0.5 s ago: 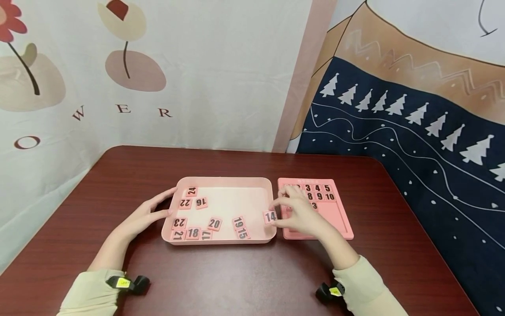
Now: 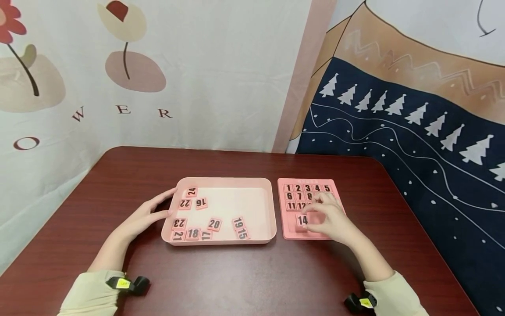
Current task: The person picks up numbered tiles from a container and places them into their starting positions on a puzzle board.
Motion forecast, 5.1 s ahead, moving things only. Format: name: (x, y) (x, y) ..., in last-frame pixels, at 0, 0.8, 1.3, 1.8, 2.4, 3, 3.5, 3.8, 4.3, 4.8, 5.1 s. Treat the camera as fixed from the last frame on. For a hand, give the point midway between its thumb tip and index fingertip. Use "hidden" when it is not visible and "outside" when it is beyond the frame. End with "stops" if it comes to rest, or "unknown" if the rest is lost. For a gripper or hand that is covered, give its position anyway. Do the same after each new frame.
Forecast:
pink number tile 14: (303, 220) (325, 210) (323, 207) stops
pink number tile 15: (242, 233) (242, 233) (242, 233) (242, 233) (242, 233) (243, 234) (248, 228) (249, 226) (249, 226) (253, 221) (274, 214)
right hand: (294, 222) (319, 213) (318, 207) (309, 203) (259, 216) (236, 233) (240, 229) (240, 227) (242, 229) (247, 223) (266, 216)

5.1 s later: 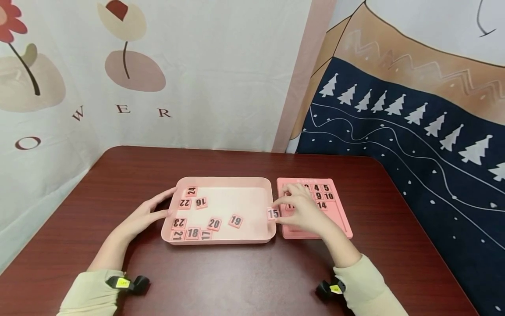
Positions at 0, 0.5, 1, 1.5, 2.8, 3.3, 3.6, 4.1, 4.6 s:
pink number tile 15: (274, 213) (309, 211) (328, 208) (335, 205) stops
right hand: (266, 216) (302, 213) (323, 210) (330, 207) (279, 203) (228, 203) (209, 202) (195, 202) (195, 206)

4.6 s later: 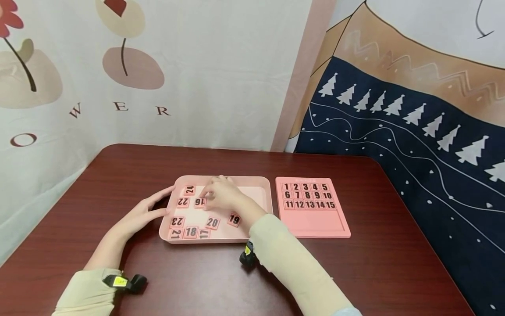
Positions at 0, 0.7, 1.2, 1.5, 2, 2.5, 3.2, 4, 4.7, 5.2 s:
pink number tile 16: (200, 202) (200, 210) (212, 199) (227, 193) (264, 200) (293, 211) (294, 218) (291, 214) stops
right hand: (194, 205) (194, 208) (207, 202) (223, 198) (260, 204) (287, 217) (288, 226) (288, 216) (232, 217) (202, 231)

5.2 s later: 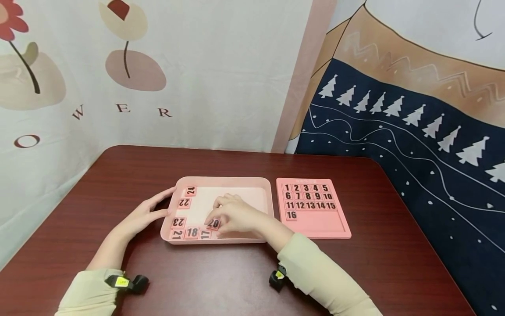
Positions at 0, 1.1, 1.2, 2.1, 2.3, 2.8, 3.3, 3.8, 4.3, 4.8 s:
pink number tile 17: (205, 234) (214, 234) (216, 234) (236, 220) (249, 219) (282, 215) (303, 214) stops
right hand: (203, 232) (207, 234) (210, 233) (230, 222) (243, 222) (274, 218) (295, 216) (296, 217) (299, 217) (292, 216)

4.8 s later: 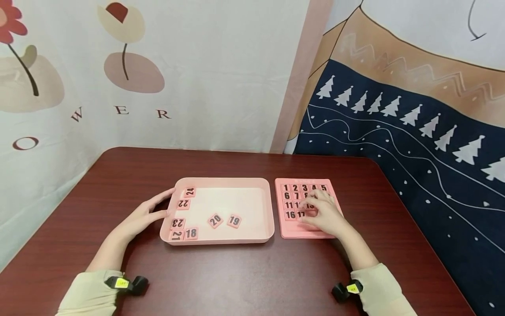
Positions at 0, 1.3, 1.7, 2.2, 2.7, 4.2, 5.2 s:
pink number tile 18: (191, 233) (191, 233) (191, 233) (194, 230) (217, 220) (312, 215) (312, 215)
right hand: (291, 216) (194, 229) (188, 233) (189, 232) (211, 222) (306, 219) (306, 215)

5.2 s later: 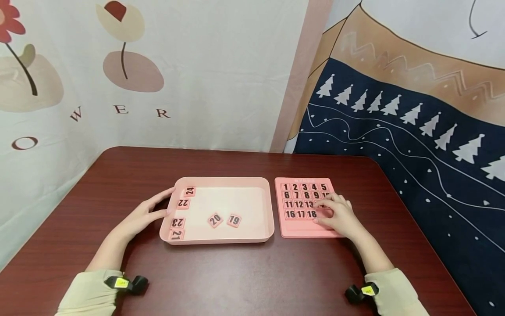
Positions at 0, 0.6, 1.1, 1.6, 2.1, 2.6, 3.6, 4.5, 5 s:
pink number tile 19: (234, 220) (234, 220) (234, 220) (234, 221) (232, 220) (241, 214) (309, 211) (323, 216) (322, 214)
right hand: (306, 214) (258, 213) (230, 219) (229, 224) (228, 223) (238, 217) (304, 215) (320, 218) (319, 217)

